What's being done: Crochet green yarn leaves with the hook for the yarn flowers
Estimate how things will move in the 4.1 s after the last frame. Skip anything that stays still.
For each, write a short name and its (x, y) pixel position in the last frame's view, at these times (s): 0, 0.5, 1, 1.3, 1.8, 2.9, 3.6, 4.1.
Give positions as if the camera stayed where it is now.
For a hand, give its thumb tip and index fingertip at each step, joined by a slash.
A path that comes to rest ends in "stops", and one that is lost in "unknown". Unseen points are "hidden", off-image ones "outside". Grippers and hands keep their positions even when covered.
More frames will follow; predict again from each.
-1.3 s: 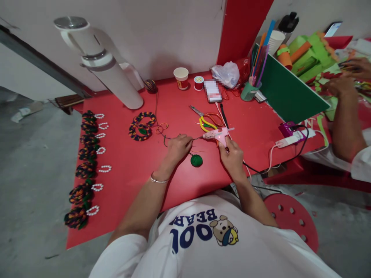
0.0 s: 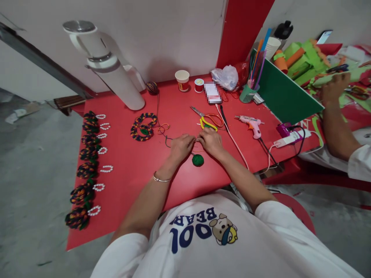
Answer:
thin crochet hook: (196, 139) (194, 138) (197, 138) (200, 139) (190, 135) (190, 134) (191, 130) (190, 130)
left hand: (194, 139)/(194, 141) (193, 136)/(193, 139) (193, 138)/(194, 141) (198, 140)/(199, 144) (187, 133)/(187, 133) (187, 129)/(187, 131) (189, 131)/(190, 132) (190, 132)/(191, 133)
right hand: (196, 138)/(198, 139) (195, 137)/(198, 139) (201, 136)/(201, 142) (203, 132)/(204, 141) (194, 129)/(194, 136) (192, 128)/(194, 133) stops

